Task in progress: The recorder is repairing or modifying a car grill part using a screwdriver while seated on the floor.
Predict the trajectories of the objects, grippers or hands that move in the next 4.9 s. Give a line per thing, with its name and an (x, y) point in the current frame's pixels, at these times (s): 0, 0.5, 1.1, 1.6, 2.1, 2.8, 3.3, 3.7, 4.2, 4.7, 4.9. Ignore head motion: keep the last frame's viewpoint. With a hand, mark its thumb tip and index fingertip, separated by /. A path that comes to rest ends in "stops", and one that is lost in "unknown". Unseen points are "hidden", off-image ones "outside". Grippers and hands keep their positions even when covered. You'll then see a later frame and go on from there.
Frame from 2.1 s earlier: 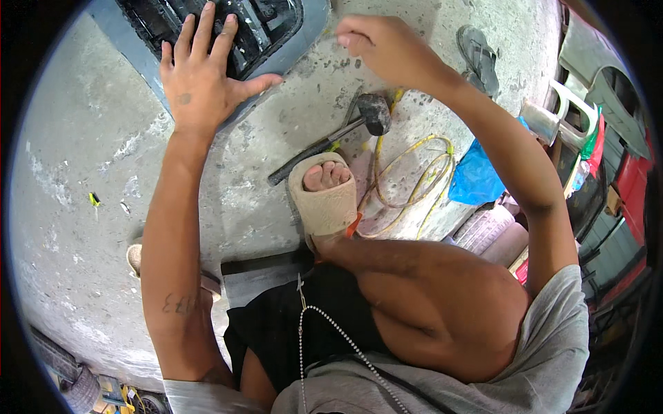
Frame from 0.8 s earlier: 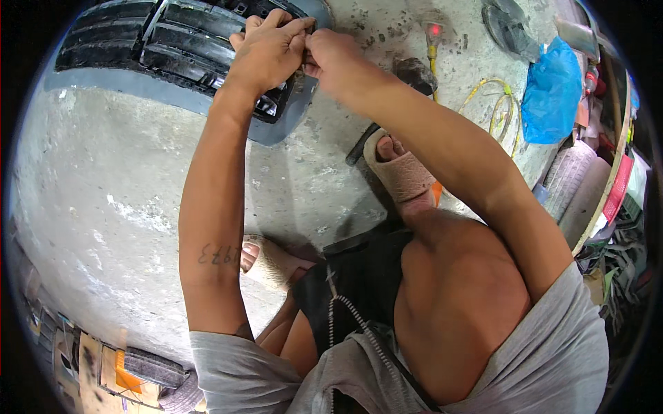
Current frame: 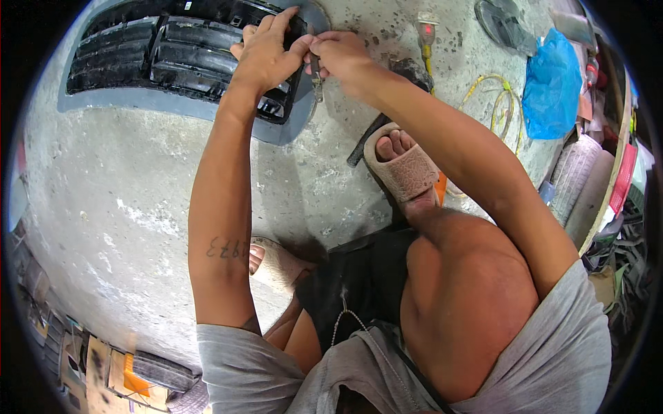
black car grille with gray rim: (192, 57) (190, 56) (191, 57) (189, 62) (193, 61) (192, 67) (189, 72) (189, 72) (189, 72) (201, 75) (199, 73)
thin metal blade tool: (315, 70) (306, 78) (312, 72) (322, 63) (331, 56) (326, 34) (322, 20) (335, 22) (315, 44) (292, 72) (283, 71)
left hand: (305, 38)/(295, 16) (296, 40)/(304, 22) (301, 40)/(296, 14) (306, 37)/(304, 19) (305, 35)/(284, 5) (292, 51)/(307, 25) (281, 58)/(279, 14) (267, 20)/(268, 6) (280, 31)/(288, 15) (293, 37)/(295, 8) (293, 67)/(296, 20)
right hand: (310, 41)/(303, 50) (300, 37)/(297, 47) (306, 40)/(299, 53) (304, 37)/(306, 44) (337, 33)/(333, 36) (304, 42)/(305, 49) (324, 23)/(325, 20) (340, 24)/(334, 34) (379, 164)/(378, 150) (284, 71)/(271, 83) (284, 70)/(269, 82)

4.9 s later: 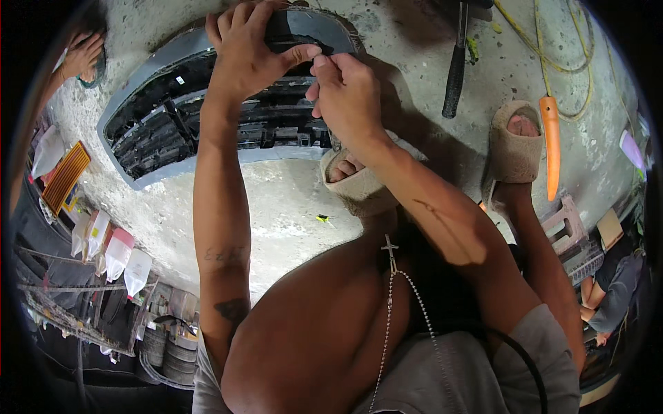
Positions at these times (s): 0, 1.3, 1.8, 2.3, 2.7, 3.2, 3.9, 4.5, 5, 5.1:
black car grille with gray rim: (240, 106) (236, 107) (216, 106) (230, 109) (235, 106) (238, 106) (240, 104) (233, 106) (239, 106) (228, 110)
thin metal blade tool: (319, 57) (321, 54) (325, 49) (331, 43) (318, 43) (317, 39) (319, 37) (313, 39) hidden hidden
left hand: (325, 50)/(286, 4) (304, 53)/(281, 7) (323, 37)/(288, 5) (290, 42)/(286, 4) (308, 38)/(288, 5) (308, 37)/(283, 5) (310, 31)/(281, 7) (304, 41)/(289, 6) (300, 36)/(290, 4) (288, 41)/(281, 4)
right hand: (318, 57)/(313, 74) (322, 58)/(316, 74) (322, 46)/(327, 58) (327, 49)/(332, 48) (313, 48)/(319, 56) (323, 42)/(332, 51) (324, 41)/(330, 50) (328, 42)/(336, 52) (332, 43)/(339, 45) (348, 53)/(349, 60)

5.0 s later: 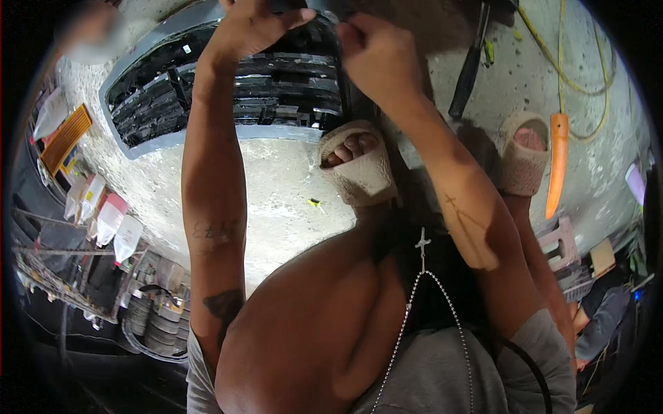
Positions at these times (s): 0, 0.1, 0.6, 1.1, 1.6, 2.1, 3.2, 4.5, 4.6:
black car grille with gray rim: (236, 83) (223, 87) (234, 86) (228, 91) (228, 90) (236, 87) (225, 89) stops
thin metal blade tool: hidden hidden hidden (324, 26) (322, 34) (333, 20) hidden (363, 24) (354, 28)
left hand: (306, 17)/outside (293, 21)/outside (307, 6)/outside outside (301, 12)/outside (313, 11)/outside (163, 110)/(153, 113) (367, 113)/(375, 79) (353, 99)/(351, 67)
right hand: (338, 27)/(346, 30) (354, 38)/(354, 46) (340, 51)/(337, 62) (324, 33)/(334, 41) (315, 28)/(319, 41) (335, 24)/(347, 24) outside (377, 21)/(382, 17) (367, 33)/(376, 28)

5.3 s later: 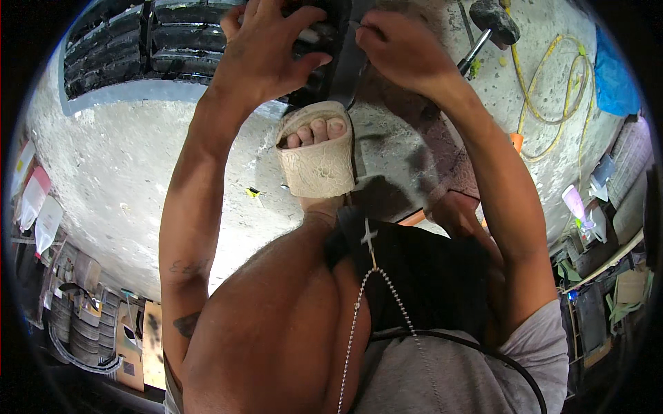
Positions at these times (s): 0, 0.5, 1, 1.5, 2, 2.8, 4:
thin metal blade tool: (356, 25) (358, 26) (360, 26) (363, 27) (358, 21) hidden (322, 97)
left hand: (314, 61)/(320, 16) (320, 58)/(320, 13) (322, 60)/(323, 17) (326, 55)/(327, 15) (332, 52)/(320, 15) (332, 45)/(321, 13) (319, 26)/(311, 18)
right hand: (359, 30)/(369, 34) (362, 32)/(369, 35) (365, 30)/(374, 32) (368, 34)/(367, 43) (360, 27)/(364, 30) (357, 23)/(369, 24) (335, 44)/(316, 49)

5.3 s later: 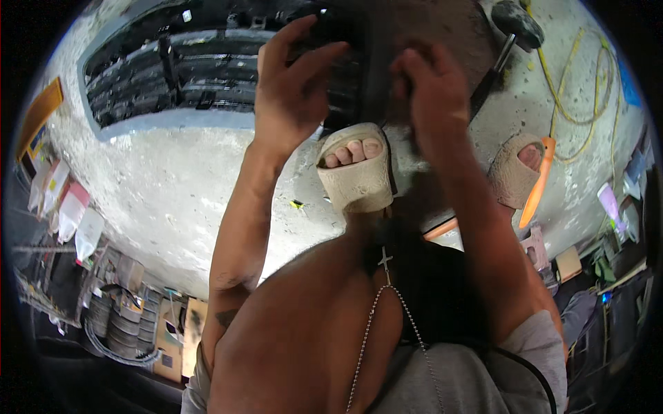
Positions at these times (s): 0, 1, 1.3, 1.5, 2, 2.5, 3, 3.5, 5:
black car grille with gray rim: (218, 67) (234, 60) (230, 61) (228, 62) (225, 64) (247, 67) (320, 69) (351, 97) (339, 93)
thin metal blade tool: hidden outside hidden hidden hidden hidden hidden hidden (360, 115)
left hand: (320, 62)/(335, 44) (295, 111)/(234, 96) (297, 112)/(238, 96) (298, 110)/(237, 95) (301, 109)/(239, 95) (301, 105)/(239, 92) (248, 147)/(230, 130) (325, 161)/(300, 140) (362, 156)/(354, 125)
right hand: (406, 50)/(398, 46) (458, 1)/outside (395, 21)/outside (379, 23)/(357, 0) outside outside outside outside (372, 122)/(384, 117)

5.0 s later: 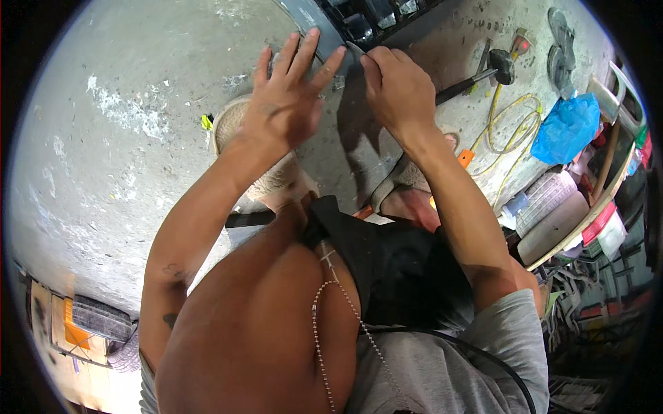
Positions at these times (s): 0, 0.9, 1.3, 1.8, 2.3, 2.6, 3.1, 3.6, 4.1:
black car grille with gray rim: (363, 19) (364, 22) (362, 25) (365, 23) (367, 27) (359, 28) outside outside (354, 14)
thin metal blade tool: (355, 50) (352, 51) (356, 49) (354, 45) (354, 49) (350, 43) (357, 46) outside outside
left hand: (314, 96)/(347, 53) (329, 103)/(342, 45) (331, 103)/(350, 47) (329, 103)/(353, 48) (330, 108)/(352, 53) (329, 107)/(352, 53) (332, 93)/(322, 28) (316, 47)/outside (315, 48)/outside
right hand: (366, 60)/(375, 63) (359, 55)/(362, 60) (359, 55)/(365, 58) (358, 52)/(364, 54) (355, 57)/(365, 63) (355, 50)/(365, 53) (365, 59)/(362, 49) outside outside

